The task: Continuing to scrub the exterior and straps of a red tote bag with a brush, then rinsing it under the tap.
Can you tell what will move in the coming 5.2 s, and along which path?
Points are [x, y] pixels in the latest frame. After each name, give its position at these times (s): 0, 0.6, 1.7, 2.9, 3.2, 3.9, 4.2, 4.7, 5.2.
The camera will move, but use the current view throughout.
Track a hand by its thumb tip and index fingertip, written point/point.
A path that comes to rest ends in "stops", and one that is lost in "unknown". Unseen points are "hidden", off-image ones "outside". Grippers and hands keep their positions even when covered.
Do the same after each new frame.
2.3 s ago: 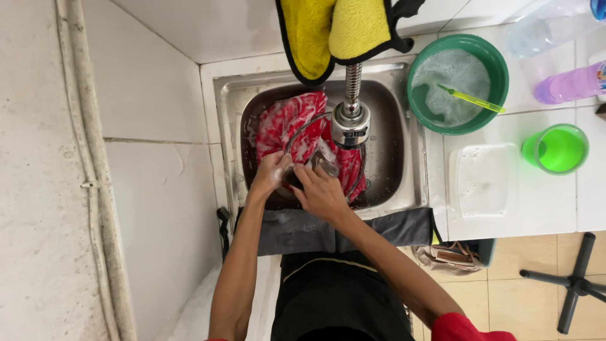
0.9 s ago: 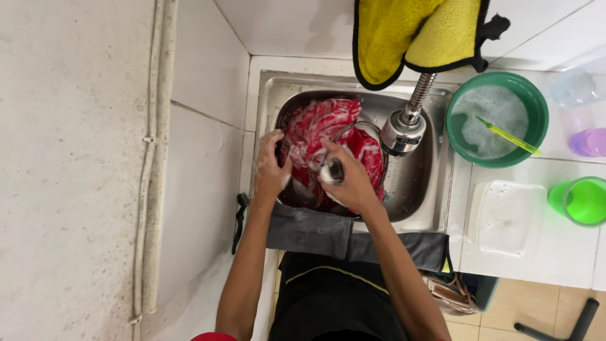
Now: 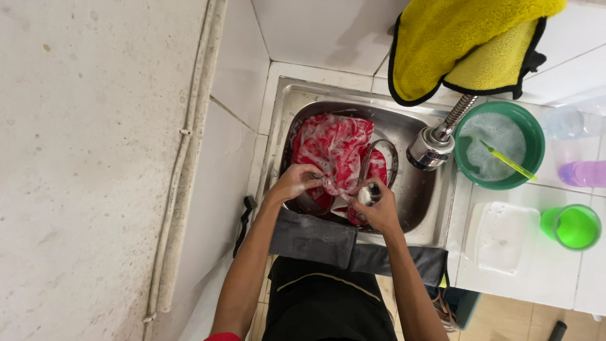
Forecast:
red tote bag: [336, 161] [344, 157] [347, 159] [355, 156] [354, 162] [370, 180] [373, 185] [373, 196] [384, 183]
dark scrub brush with white bristles: [369, 194] [319, 154] [395, 201] [397, 208] [396, 208] [426, 221] [459, 209] [420, 239] [492, 201]
left hand: [327, 184]/[330, 176] [310, 151]/[309, 147] [382, 220]/[378, 205] [380, 168]/[380, 176] [369, 163]/[370, 168] [369, 170]/[370, 174] [368, 182]/[345, 167] [319, 226]/[313, 212] [308, 188]/[301, 183]
right hand: [350, 204]/[362, 194] [306, 170]/[323, 152] [384, 208]/[401, 204] [392, 218]/[399, 205] [397, 223]/[407, 207] [401, 228]/[419, 221] [417, 222]/[441, 213] [408, 258]/[430, 235] [461, 207]/[481, 199]

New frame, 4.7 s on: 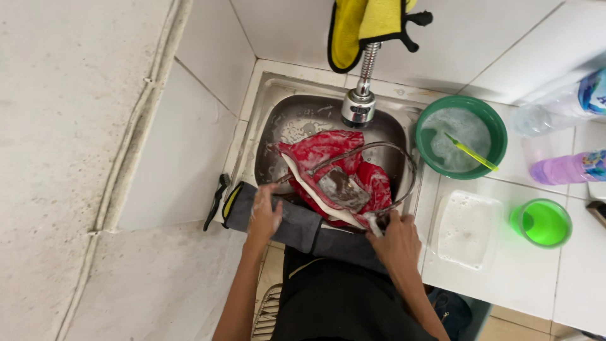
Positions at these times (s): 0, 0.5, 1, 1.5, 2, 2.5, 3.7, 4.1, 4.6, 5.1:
red tote bag: [336, 178] [333, 154] [309, 154] [309, 155] [318, 159] [316, 159] [314, 152] [311, 156] [306, 157] [298, 155]
dark scrub brush with white bristles: [380, 223] [439, 178] [413, 158] [356, 184] [419, 215] [472, 215] [284, 154] [267, 169] [273, 173] [273, 176]
left hand: [285, 206]/[280, 191] [258, 149]/[257, 149] [252, 155]/[260, 163] [267, 185]/[275, 191] [294, 173]/[298, 176] [295, 189]/[299, 192] [282, 184]/[285, 181] [281, 186]/[285, 183] [278, 189]/[284, 170] [267, 192]/[278, 172]
right hand: [366, 239]/[390, 219] [410, 183]/[431, 178] [391, 161]/[404, 163] [333, 197]/[345, 191] [395, 220]/[412, 219] [460, 218]/[483, 220] [279, 163]/[285, 148] [267, 179]/[268, 162] [270, 186]/[268, 169] [269, 183]/[272, 169]

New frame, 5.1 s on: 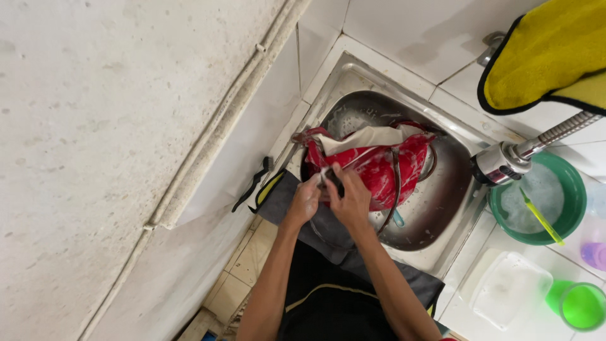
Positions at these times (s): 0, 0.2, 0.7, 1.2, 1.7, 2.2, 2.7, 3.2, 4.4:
dark scrub brush with white bristles: [332, 181] [326, 180] [330, 161] [338, 202] [346, 197] [340, 203] [339, 203] [389, 227] [326, 215]
left hand: [326, 200]/[336, 178] [329, 190]/[328, 172] [327, 184]/[324, 163] [327, 164]/[346, 164] [318, 151]/[328, 159] [316, 173]/[324, 183] [320, 192]/[330, 207] [332, 211]/[336, 236] [296, 202]/[307, 219]
right hand: [325, 187]/[332, 173] [320, 183]/[328, 170] [322, 168]/[333, 154] [325, 202]/[347, 188] [345, 196]/[358, 188] [335, 211]/[348, 197] [339, 212]/[344, 201] [389, 235]/[401, 220] [323, 226]/[331, 211]

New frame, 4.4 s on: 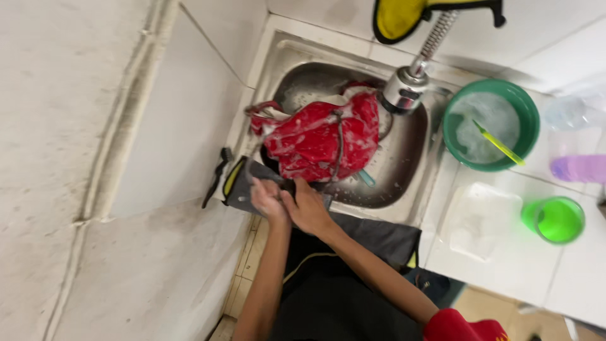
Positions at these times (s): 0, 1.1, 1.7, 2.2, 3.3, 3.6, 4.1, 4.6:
dark scrub brush with white bristles: [288, 189] [301, 188] [291, 205] [333, 155] [458, 181] [486, 216] [346, 135] [350, 137]
left hand: [255, 181]/[270, 196] [229, 202]/[248, 216] [278, 221]/[273, 240] [231, 205]/[250, 221] [341, 150]/[336, 148] [338, 139]/[345, 144] [341, 150]/[345, 140] [345, 150]/[347, 139]
right hand: [285, 199]/[294, 185] [303, 196]/[302, 171] [291, 213]/[281, 192] [327, 163]/[330, 140] [447, 188]/[469, 180] [481, 221]/[497, 217] [339, 145]/[345, 132] [342, 151]/[347, 136]

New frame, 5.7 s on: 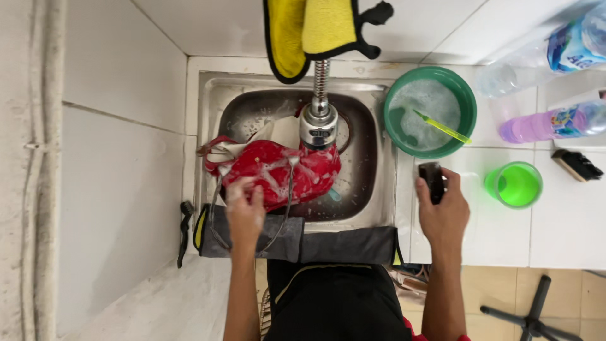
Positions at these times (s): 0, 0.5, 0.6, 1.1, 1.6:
red tote bag: [276, 169] [270, 165] stops
dark scrub brush with white bristles: [432, 180] [380, 168] [292, 158] [234, 148] [282, 132]
left hand: [261, 193]/[254, 183] [225, 175]/[205, 154] [223, 173]/[208, 156] [214, 177]/[208, 182] [212, 191]/[206, 198]
right hand: [418, 185]/[439, 177] [371, 182]/[387, 166] [289, 176]/[301, 158] [222, 158]/[235, 142] [276, 141]/[288, 130]

